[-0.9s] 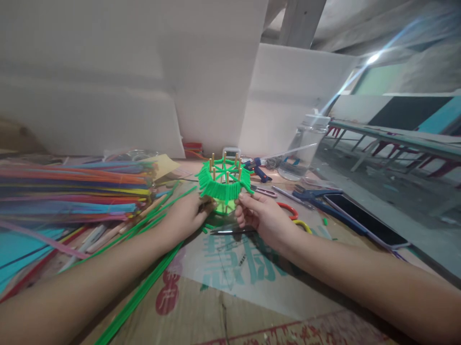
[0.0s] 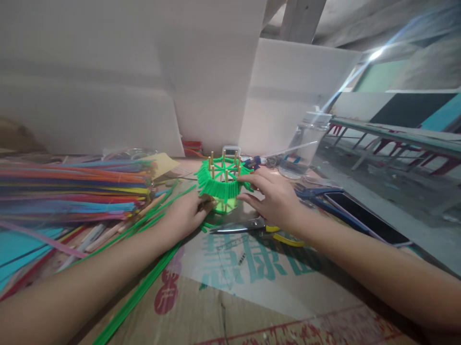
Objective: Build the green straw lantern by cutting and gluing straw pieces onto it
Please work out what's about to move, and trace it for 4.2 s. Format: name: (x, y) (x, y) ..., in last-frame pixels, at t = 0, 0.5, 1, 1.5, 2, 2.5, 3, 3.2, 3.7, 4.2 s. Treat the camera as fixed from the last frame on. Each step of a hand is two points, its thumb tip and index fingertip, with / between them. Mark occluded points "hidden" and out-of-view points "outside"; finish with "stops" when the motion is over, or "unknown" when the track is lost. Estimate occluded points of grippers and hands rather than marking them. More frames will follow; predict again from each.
right hand: (238, 195)/(238, 183) (247, 196)/(238, 185) (250, 199)/(236, 188) (244, 198)/(231, 187) (248, 197)/(235, 188) (232, 204)/(235, 180) (233, 206)/(238, 185) (258, 195)/(264, 200) (245, 204)/(243, 183) (226, 197)/(231, 180)

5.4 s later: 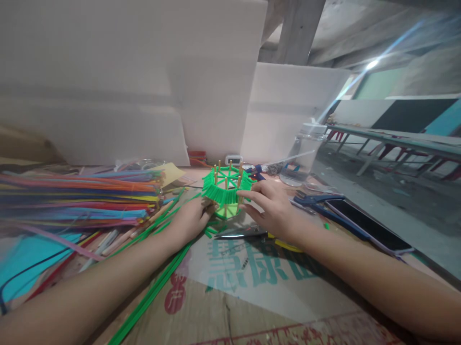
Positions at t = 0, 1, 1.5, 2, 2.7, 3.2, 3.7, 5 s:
blue hot glue gun: (256, 172) (256, 172) (260, 169) (258, 167) (291, 180) (289, 197) (285, 200) (284, 202)
right hand: (242, 205)/(238, 195) (250, 195)/(255, 200) (259, 178)/(261, 170) (253, 176)/(256, 178) (280, 188)/(280, 197) (271, 205)/(270, 197) (270, 207)/(268, 198) (272, 210)/(273, 209)

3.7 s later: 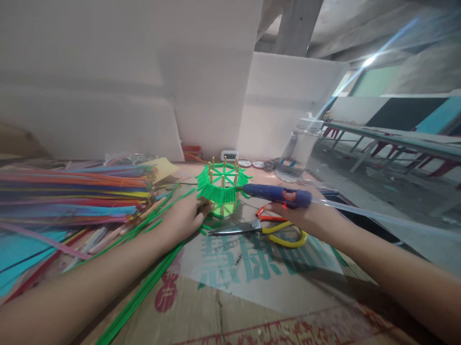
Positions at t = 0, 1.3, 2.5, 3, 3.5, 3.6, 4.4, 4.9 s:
blue hot glue gun: (279, 196) (279, 198) (278, 198) (290, 184) (250, 165) (249, 167) (253, 169) (253, 169)
short green straw piece: hidden hidden hidden hidden hidden hidden (211, 215) (238, 199)
right hand: (264, 203)/(263, 194) (266, 206)/(268, 205) (265, 206)/(266, 203) (272, 194)/(271, 194) (245, 172)/(249, 172) (244, 174)/(249, 175) (225, 221)/(223, 225) (235, 204)/(239, 210)

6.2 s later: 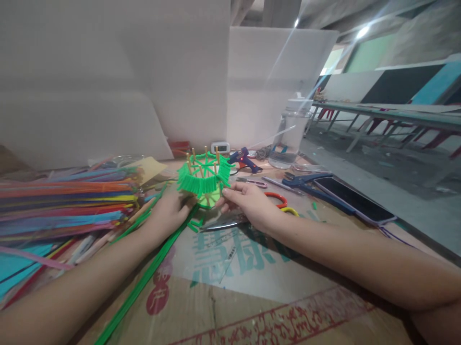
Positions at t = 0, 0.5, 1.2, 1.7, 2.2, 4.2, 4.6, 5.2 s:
thin wooden stick: hidden hidden hidden hidden hidden (94, 202) (117, 212) (143, 224)
thin wooden stick: hidden hidden hidden hidden hidden (114, 175) (127, 188) (150, 201)
right hand: (220, 191)/(224, 198) (216, 189)/(221, 197) (216, 181)/(221, 191) (216, 185)/(220, 193) (215, 183)/(221, 193) (234, 199)/(232, 203) stops

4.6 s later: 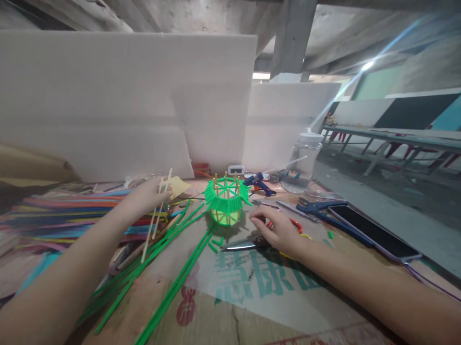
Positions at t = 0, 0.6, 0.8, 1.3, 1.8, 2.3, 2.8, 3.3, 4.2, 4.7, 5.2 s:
thin wooden stick: (151, 225) (171, 237) (171, 237) (174, 242) (189, 255) (189, 255) hidden hidden hidden hidden hidden
thin wooden stick: (162, 204) (180, 216) stops
left hand: (176, 191)/(175, 184) (156, 231)/(153, 235) (162, 227)/(161, 231) (168, 195)/(163, 206) (170, 207)/(168, 208) (208, 222)/(205, 219) (219, 220)/(216, 219) stops
right hand: (253, 220)/(251, 223) (251, 222)/(250, 225) (250, 223)/(249, 226) (249, 224)/(248, 228) (253, 213)/(252, 206) (244, 214)/(242, 196) (242, 208)/(239, 196) (238, 214)/(238, 193) (239, 208)/(239, 197) (255, 228)/(248, 222) (250, 224)/(257, 226)

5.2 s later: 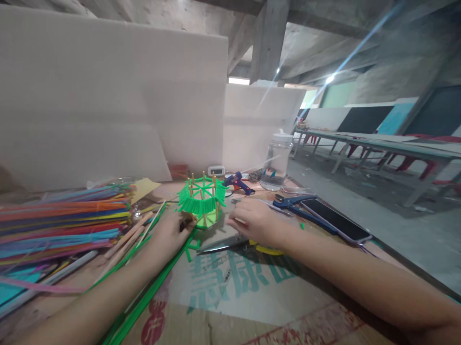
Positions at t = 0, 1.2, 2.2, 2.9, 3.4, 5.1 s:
blue hot glue gun: (236, 182) (236, 182) (236, 182) (236, 180) (238, 174) (253, 208)
right hand: (226, 223)/(234, 224) (212, 212)/(212, 199) (210, 214)/(210, 200) (236, 186)/(236, 180) (236, 180)/(236, 181) (242, 217)/(246, 216)

